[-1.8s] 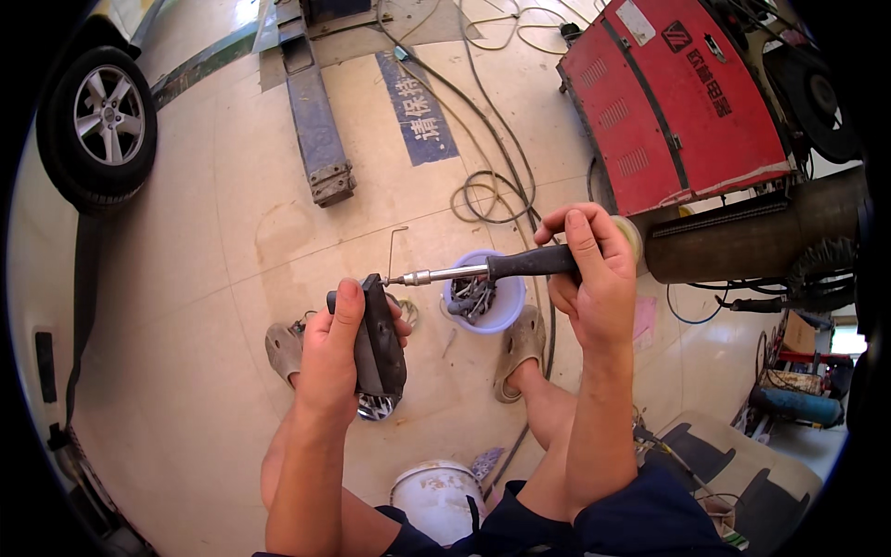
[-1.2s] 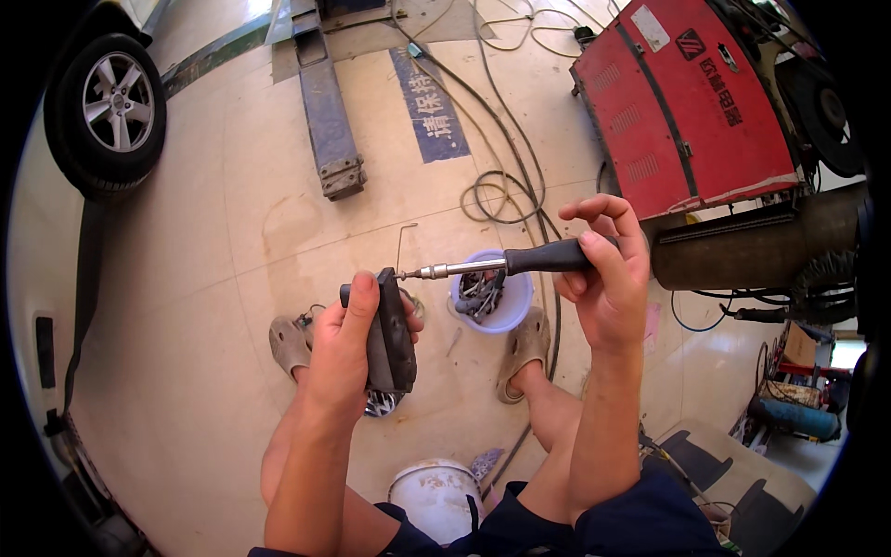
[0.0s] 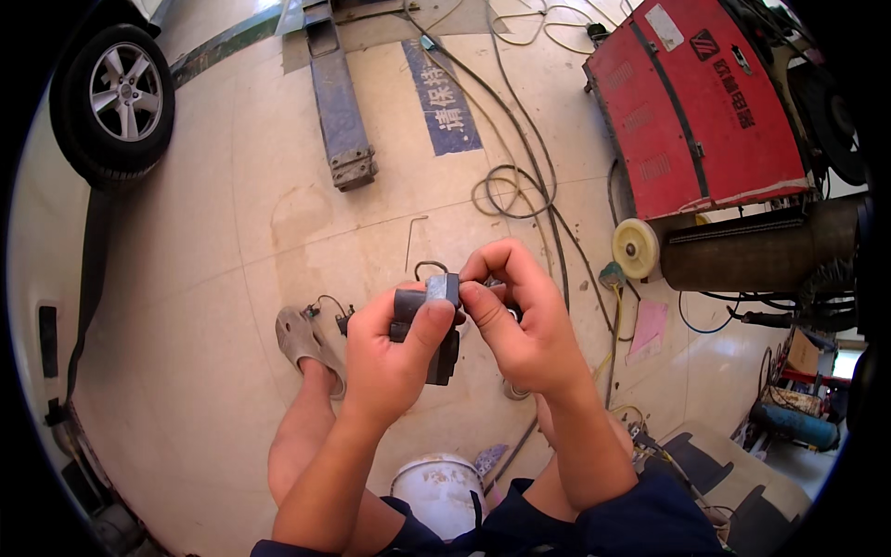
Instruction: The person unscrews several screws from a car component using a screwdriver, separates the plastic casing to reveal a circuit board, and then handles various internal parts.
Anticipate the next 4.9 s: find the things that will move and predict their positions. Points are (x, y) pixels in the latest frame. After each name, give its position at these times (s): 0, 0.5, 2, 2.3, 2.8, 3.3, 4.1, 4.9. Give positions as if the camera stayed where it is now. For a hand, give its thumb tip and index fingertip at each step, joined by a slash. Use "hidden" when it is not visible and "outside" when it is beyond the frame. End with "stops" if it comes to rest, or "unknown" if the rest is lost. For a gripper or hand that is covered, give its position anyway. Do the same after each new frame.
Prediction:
black-handled screwdriver: (510, 309) (495, 314) (448, 365) (477, 350) (466, 381) (469, 386) (461, 402) (456, 404)
gray metal housing with green circuit board: (429, 317) (404, 347) (296, 298) (364, 300) (397, 301) (357, 303) (383, 312) (376, 314)
black plastic cover: (451, 334) (426, 346) (321, 297) (391, 301) (419, 300) (461, 296) (470, 328) (462, 327)
left hand: (450, 307)/(446, 306) (405, 275)/(441, 318) (281, 271)/(303, 257) (364, 276)/(370, 268) (378, 267)/(405, 285) (323, 261)/(379, 258) (347, 265)/(412, 273) (338, 272)/(405, 278)
right hand: (463, 288)/(469, 280) (451, 291)/(459, 277) (421, 310)/(419, 321) (429, 277)/(420, 274) (408, 326)/(403, 313) (488, 288)/(429, 297) (516, 340)/(440, 299) (516, 335)/(431, 298)

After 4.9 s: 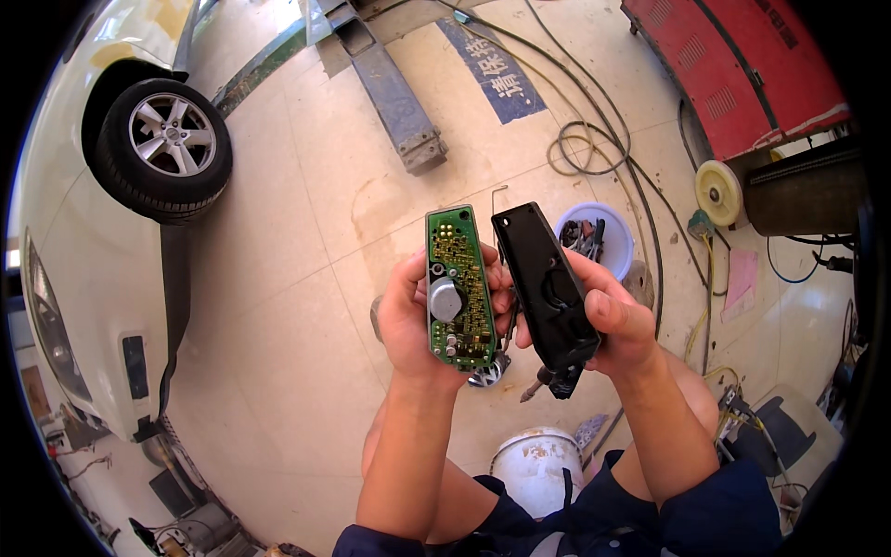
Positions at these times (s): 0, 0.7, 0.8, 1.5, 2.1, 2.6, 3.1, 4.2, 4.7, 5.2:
black-handled screwdriver: (544, 376) (544, 374) (545, 374) (547, 374) (545, 406) stops
gray metal housing with green circuit board: (458, 290) (460, 285) (460, 286) (464, 293) (514, 302) (518, 317) (527, 325) (544, 333) (550, 333) (550, 322)
black plastic cover: (546, 292) (548, 291) (548, 291) (553, 296) (619, 325) (625, 344) (628, 370) (631, 386) (635, 386) (631, 378)
left hand: (414, 252)/(483, 249) (417, 249)/(483, 244) (417, 249)/(483, 245) (416, 253)/(487, 250) (492, 239)/(550, 277) (505, 246)/(563, 304) (516, 255)/(575, 303) (530, 263)/(580, 322) (531, 255)/(582, 308) (533, 255)/(589, 298)
right hand: (602, 296)/(513, 266) (605, 290)/(512, 262) (606, 290)/(513, 261) (613, 309)/(511, 272) (705, 351)/(554, 322) (711, 378)/(554, 349) (701, 397)/(556, 368) (672, 403)/(585, 391) (665, 405)/(586, 393) (673, 405)/(588, 375)

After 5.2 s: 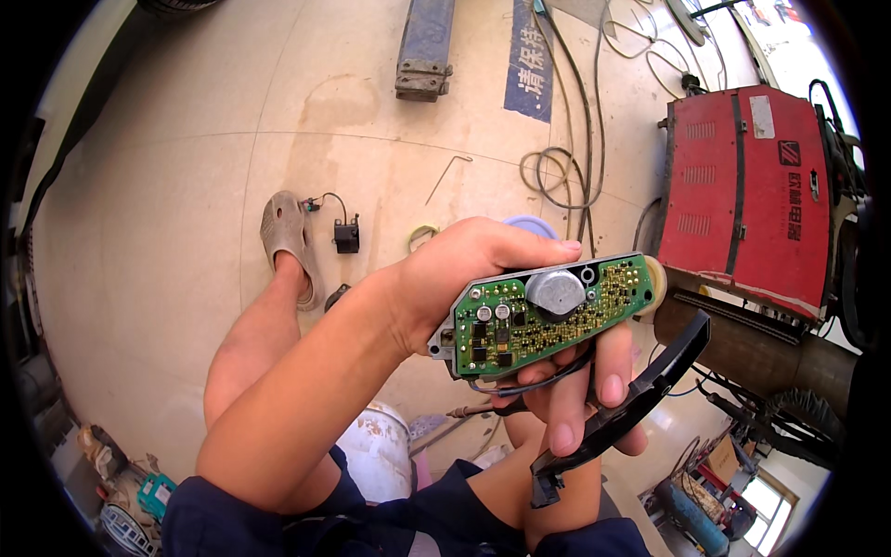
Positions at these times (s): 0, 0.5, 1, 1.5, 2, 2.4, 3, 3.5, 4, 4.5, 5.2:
black-handled screwdriver: (507, 405) (509, 405) (510, 403) hidden hidden hidden hidden (517, 395) (518, 392) (559, 350) (539, 343)
gray metal housing with green circuit board: (546, 315) (548, 314) (540, 333) (536, 338) (532, 337) (526, 341) (528, 343) (547, 319) (544, 317) (515, 232) (498, 230)
black plastic cover: (629, 407) (632, 405) (628, 419) (624, 423) (622, 419) (618, 422) (620, 422) (632, 389) (629, 386) (558, 255) (523, 239)
left hand: (566, 237)/(600, 310) (565, 233)/(602, 311) (566, 250)/(589, 318) (562, 257)/(586, 318) (556, 255)/(577, 316) (546, 254)/(570, 302) (545, 252)/(569, 307) (561, 232)/(589, 303) (553, 230)/(588, 281) (528, 204)/(522, 196) (515, 200)/(510, 192)
right hand: (643, 444)/(604, 390) (645, 440)/(611, 388) (622, 443)/(588, 420) (636, 451)/(572, 422) (634, 449)/(573, 428) (630, 460)/(570, 428) (634, 460)/(569, 429) (652, 433)/(593, 378) (653, 431)/(596, 369) (560, 275)/(550, 248) (523, 256)/(510, 239)

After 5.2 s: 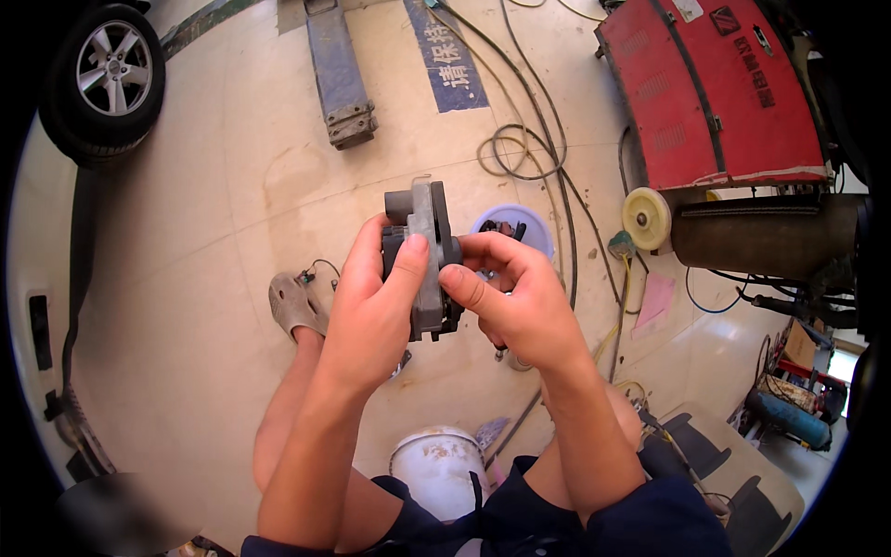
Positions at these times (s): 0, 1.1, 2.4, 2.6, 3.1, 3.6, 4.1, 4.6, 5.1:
black-handled screwdriver: (500, 345) (508, 345) hidden hidden (543, 353) (539, 336) (541, 340) (537, 337) (520, 283)
gray metal housing with green circuit board: (419, 259) (417, 258) (424, 253) (408, 256) (438, 280) (445, 268) (445, 280) (439, 272) (434, 248)
black plastic cover: (447, 256) (456, 257) (449, 253) (440, 254) (463, 309) (470, 288) (475, 298) (471, 287) (463, 250)
left hand: (414, 229)/(423, 216) (408, 217)/(429, 208) (431, 232)/(434, 213) (446, 248)/(435, 227) (460, 304)/(481, 255) (503, 309)/(475, 261) (492, 274)/(489, 275) (495, 317)/(471, 256) (474, 279)/(430, 231)
right hand: (444, 275)/(443, 258) (459, 281)/(447, 257) (441, 290)/(449, 260) (419, 311)/(454, 273) (485, 267)/(454, 240) (487, 259)/(478, 232) (493, 249)/(477, 261) (494, 245)/(466, 243) (464, 277)/(473, 264)

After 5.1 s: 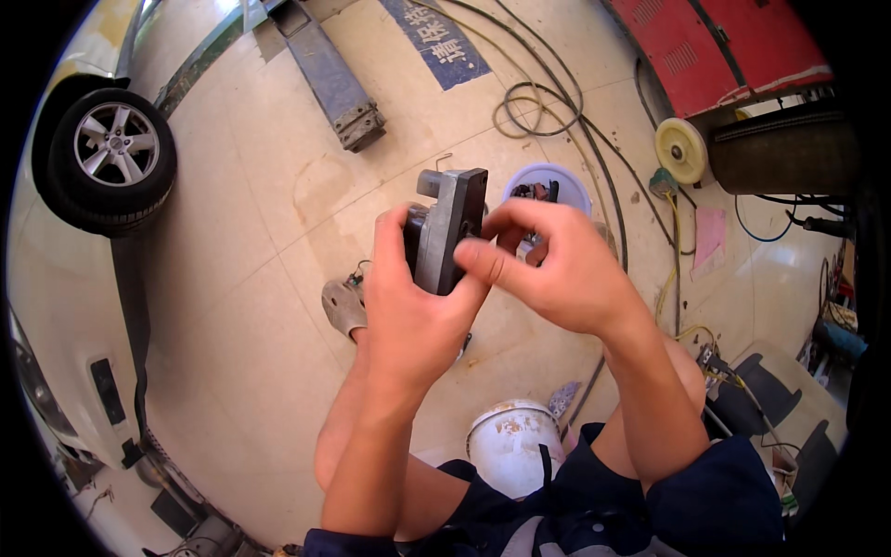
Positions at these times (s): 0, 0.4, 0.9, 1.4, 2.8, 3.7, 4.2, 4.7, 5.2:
gray metal housing with green circuit board: (437, 234) (445, 232) (455, 236) (436, 233) (414, 229) (419, 228) (428, 227) (435, 229) (444, 233)
left hand: (484, 256)/(431, 218) (494, 259)/(429, 213) (416, 223)/(450, 200) (383, 217)/(431, 194) (362, 220)/(414, 202) (368, 220)/(419, 199) (382, 221)/(418, 194) (391, 221)/(425, 197) (448, 247)/(439, 202)
right hand: (465, 259)/(483, 240) (465, 277)/(479, 257) (477, 259)/(479, 254) (477, 261)/(473, 253) (480, 253)/(472, 258) (500, 263)/(473, 259) (465, 251)/(464, 245) (465, 244)/(467, 246) (464, 265)/(472, 246)

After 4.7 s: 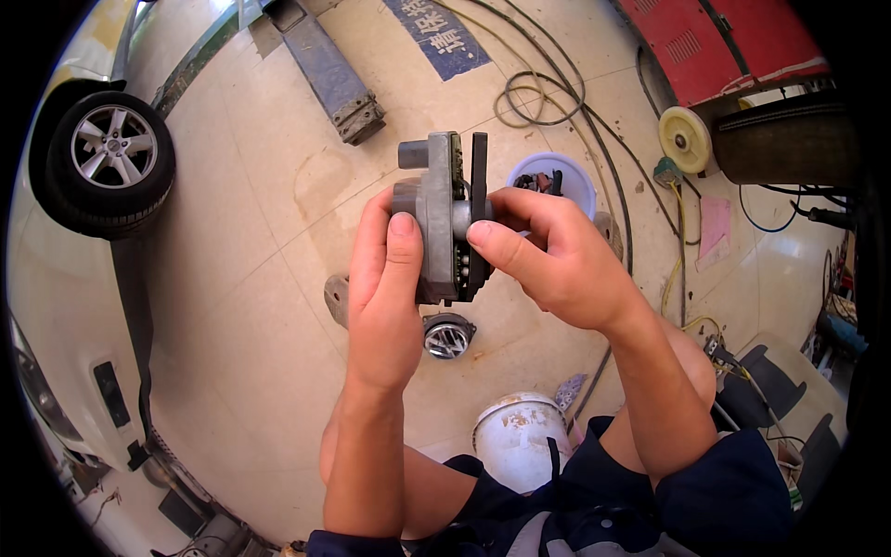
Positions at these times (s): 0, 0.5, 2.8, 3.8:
black-handled screwdriver: hidden hidden (566, 254) (557, 296)
gray metal housing with green circuit board: (440, 219) (450, 223) (409, 297) (444, 251)
black plastic cover: (479, 214) (479, 220) (447, 286) (482, 241)
small metal screw: hidden hidden (583, 168) (516, 196)
left hand: (393, 211)/(428, 185) (454, 238)/(443, 191) (453, 299)/(458, 254) (492, 269)/(459, 243)
right hand: (472, 234)/(473, 236) (470, 256)/(479, 237) (580, 181)/(593, 154) (515, 211)/(530, 186)

